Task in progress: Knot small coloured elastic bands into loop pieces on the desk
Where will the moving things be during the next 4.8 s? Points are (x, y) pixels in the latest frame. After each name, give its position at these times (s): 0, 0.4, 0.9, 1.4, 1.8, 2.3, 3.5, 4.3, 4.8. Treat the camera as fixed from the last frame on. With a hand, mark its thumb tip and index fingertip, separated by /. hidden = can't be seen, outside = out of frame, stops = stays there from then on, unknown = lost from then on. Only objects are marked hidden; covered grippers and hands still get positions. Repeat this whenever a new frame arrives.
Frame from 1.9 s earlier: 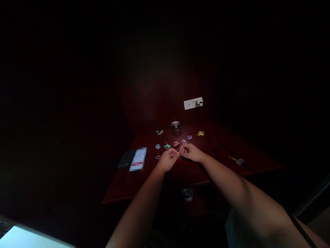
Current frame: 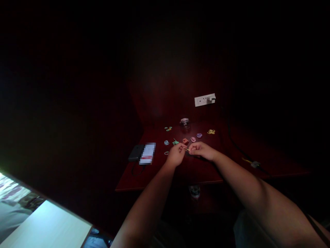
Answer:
left hand: (185, 149)/(187, 148) (185, 150)/(185, 153) (188, 153)/(190, 155) (187, 153)/(188, 155) (187, 152)/(188, 154) (183, 150)/(185, 153) (187, 146)/(187, 148) stops
right hand: (189, 152)/(190, 153) (192, 151)/(195, 153) (192, 151)/(193, 153) (191, 150)/(192, 152) (192, 152)/(192, 153) (191, 150)/(194, 152) (189, 143)/(189, 146) (186, 145)/(189, 143) (187, 146)/(189, 144)

